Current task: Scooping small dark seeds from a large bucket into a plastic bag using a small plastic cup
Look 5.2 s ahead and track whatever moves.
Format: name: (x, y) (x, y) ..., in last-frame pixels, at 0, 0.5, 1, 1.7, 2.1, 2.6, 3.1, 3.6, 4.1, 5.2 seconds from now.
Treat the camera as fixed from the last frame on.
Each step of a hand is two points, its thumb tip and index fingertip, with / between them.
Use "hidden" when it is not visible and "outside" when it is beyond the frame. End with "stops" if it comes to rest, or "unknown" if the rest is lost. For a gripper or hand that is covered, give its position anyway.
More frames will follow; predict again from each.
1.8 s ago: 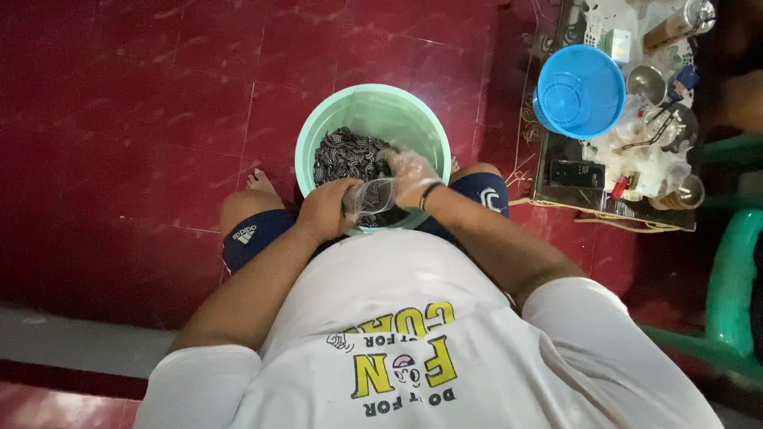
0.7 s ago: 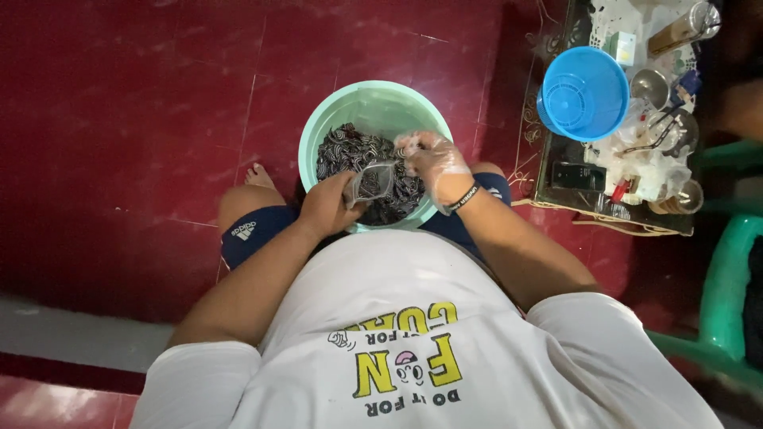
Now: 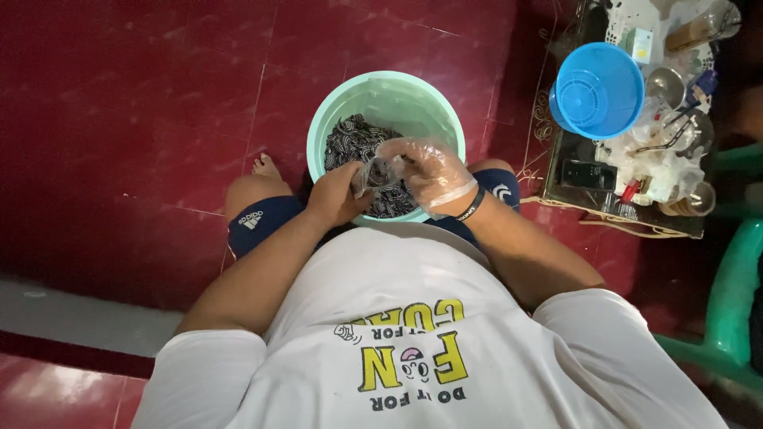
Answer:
small clear plastic bag: (377, 175) (359, 168) (371, 172) (376, 172) (375, 173) (374, 175) (378, 174) (355, 168) stops
left hand: (374, 196)/(365, 168) (369, 186)/(362, 158) (370, 194)/(363, 172) (376, 197)/(362, 171) (377, 196)/(364, 169) (376, 197)/(364, 168) (395, 210)/(376, 146) (377, 183)/(355, 148) (374, 193)/(355, 150) (373, 189)/(356, 152)
right hand: (399, 158)/(387, 146) (395, 190)/(400, 185) (408, 193)/(413, 187) (405, 162)/(405, 160) (386, 154)/(387, 151) (390, 164)/(381, 153) (396, 153)/(390, 169) (412, 175)/(407, 168) (411, 170)/(415, 181) (403, 174)/(404, 170)

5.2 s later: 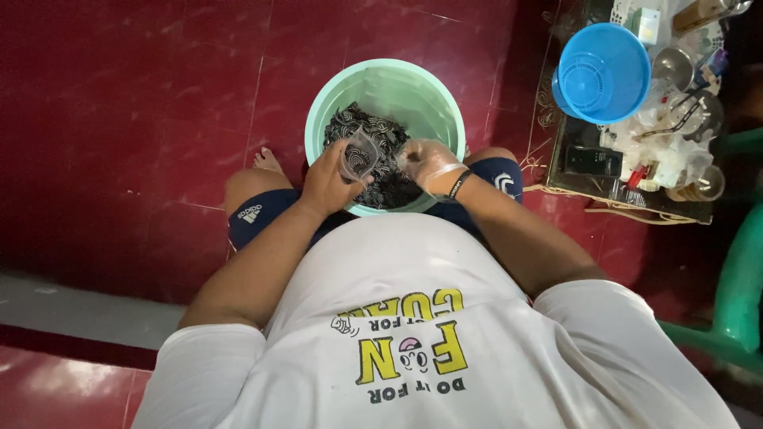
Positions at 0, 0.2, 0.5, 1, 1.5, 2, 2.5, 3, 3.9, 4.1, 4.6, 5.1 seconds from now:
right hand: (402, 163)/(403, 160) (401, 140)/(400, 138) (380, 145)/(375, 134) (363, 142)/(358, 141) (361, 148)/(353, 149) (382, 183)/(393, 172) (397, 189)/(406, 186) (394, 168)/(400, 168) (383, 135)/(380, 132) (381, 137)/(377, 133) (374, 143)/(359, 140) (385, 192)/(390, 178)

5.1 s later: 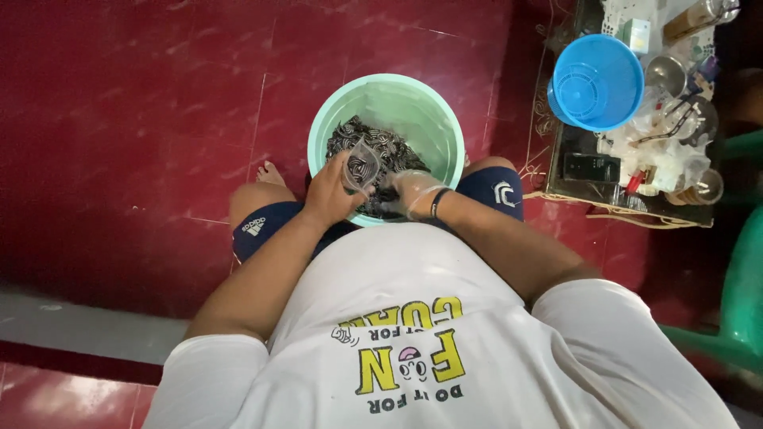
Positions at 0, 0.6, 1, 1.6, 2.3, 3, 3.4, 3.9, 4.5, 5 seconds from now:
right hand: (386, 201)/(391, 187) (392, 202)/(399, 202) (389, 181)/(385, 180) (381, 143)/(383, 134) (369, 151)/(355, 148) (386, 163)/(393, 159) (411, 187)/(411, 186) (395, 171)/(397, 168) (380, 165)/(373, 170) (392, 161)/(393, 162)

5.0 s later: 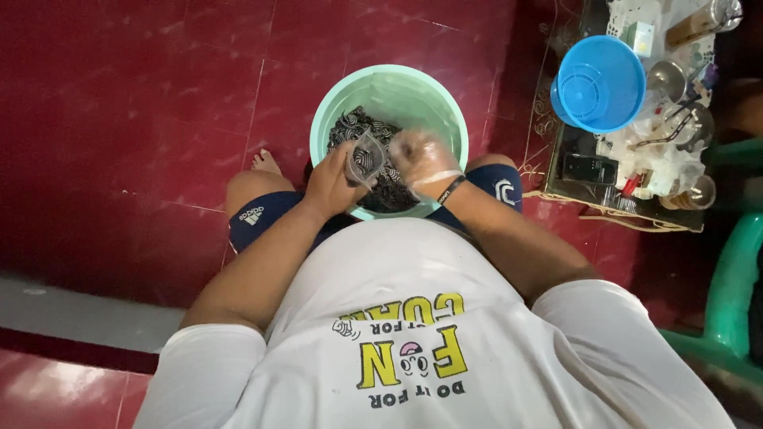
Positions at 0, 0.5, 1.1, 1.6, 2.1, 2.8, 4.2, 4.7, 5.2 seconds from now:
right hand: (397, 153)/(398, 155) (390, 194)/(396, 198) (398, 146)/(397, 145) (395, 157)/(380, 148) (389, 195)/(396, 182) (394, 187)/(403, 191) (397, 163)/(395, 161) (382, 157)/(379, 163) (390, 173)/(394, 166)

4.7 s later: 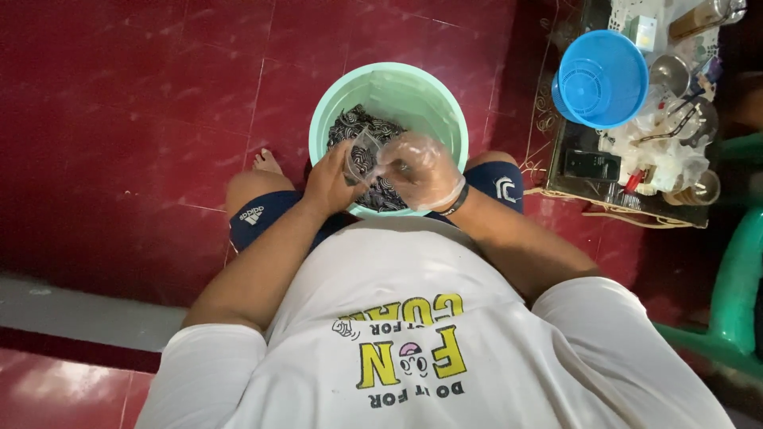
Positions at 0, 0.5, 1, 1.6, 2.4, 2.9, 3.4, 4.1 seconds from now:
right hand: (379, 157)/(377, 163) (389, 172)/(393, 165) (393, 179)/(397, 179) (378, 152)/(374, 146) (394, 140)/(391, 143) (396, 193)/(401, 194) (396, 154)/(397, 157) (398, 140)/(389, 144)

